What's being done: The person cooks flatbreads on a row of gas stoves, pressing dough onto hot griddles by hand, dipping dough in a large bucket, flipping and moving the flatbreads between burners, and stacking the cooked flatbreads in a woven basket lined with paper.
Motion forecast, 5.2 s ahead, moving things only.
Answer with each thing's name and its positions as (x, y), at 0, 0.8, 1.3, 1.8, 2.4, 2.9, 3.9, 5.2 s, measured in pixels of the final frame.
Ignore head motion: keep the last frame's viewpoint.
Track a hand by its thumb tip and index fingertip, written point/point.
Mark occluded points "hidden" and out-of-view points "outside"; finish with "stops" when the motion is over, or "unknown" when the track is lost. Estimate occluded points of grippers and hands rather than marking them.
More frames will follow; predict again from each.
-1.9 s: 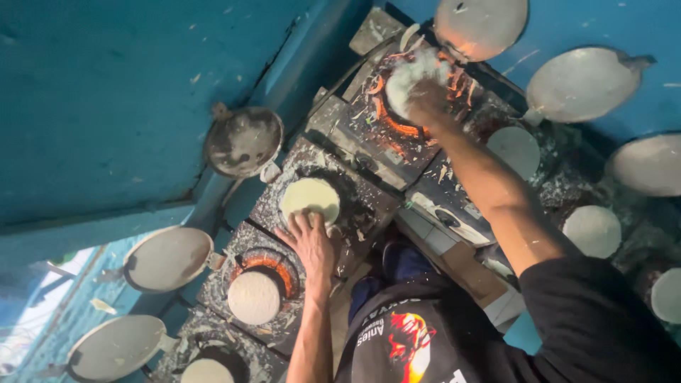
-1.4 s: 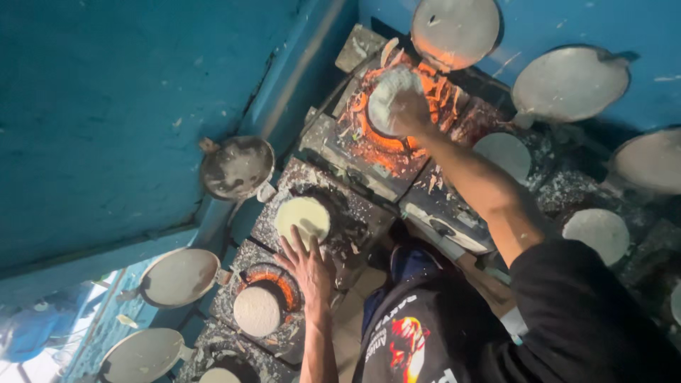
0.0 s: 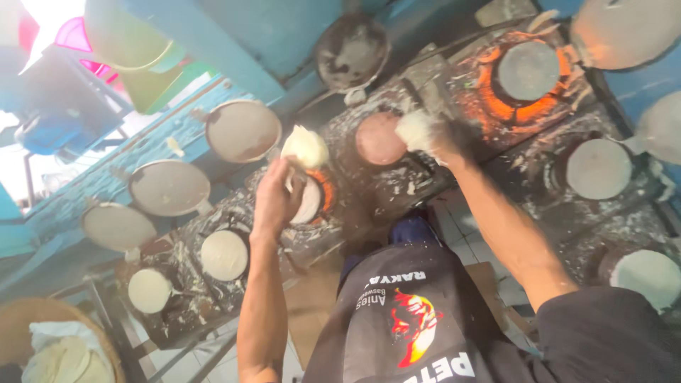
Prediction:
lump of sticky white dough: (418, 131) (376, 130) (392, 124) (378, 132) (438, 104) (334, 187) (304, 185) (301, 185)
small stack of thin pale flatbreads: (304, 148) (293, 196) (294, 196) (295, 194) (297, 195) (212, 194) (154, 304) (220, 253)
left hand: (298, 179)/(296, 162) (313, 221)/(300, 205) (322, 222)/(305, 200) (315, 218)/(305, 202) (311, 229)/(305, 205) (222, 219)/(213, 208) outside (249, 261)/(221, 242)
right hand: (415, 117)/(402, 113) (367, 146)/(361, 128) (383, 135)/(381, 117) (379, 135)/(370, 116) (421, 110)/(421, 89) (331, 190)/(322, 172) (300, 201)/(299, 177) (284, 194)/(289, 170)

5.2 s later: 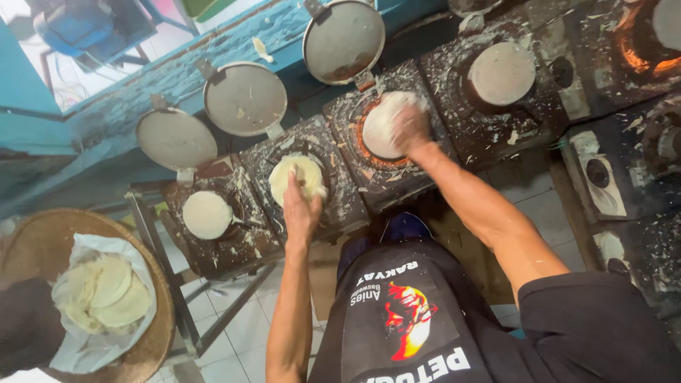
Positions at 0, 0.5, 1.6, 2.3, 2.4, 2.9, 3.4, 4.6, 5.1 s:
lump of sticky white dough: (392, 117) (430, 87) (382, 213) (346, 251) (360, 226) (380, 207) (370, 223) (319, 276) (260, 260)
small stack of thin pale flatbreads: (296, 180) (297, 180) (175, 183) (205, 210) (207, 209) (205, 209) (207, 208) (204, 201) (76, 305)
left hand: (318, 194)/(292, 169) (327, 203)/(306, 184) (202, 207)/(192, 196) (238, 225)/(222, 215) (242, 213)/(221, 209) (240, 207)/(214, 207) (232, 216)/(215, 207) (219, 214)/(213, 206) (67, 315)/(68, 297)
right hand: (372, 124)/(380, 99) (413, 80)/(423, 64) (393, 182)/(360, 186) (370, 228)/(335, 226) (376, 206)/(347, 198) (387, 187)/(365, 178) (381, 204)/(356, 191) (337, 257)/(304, 246) (259, 232)/(237, 240)

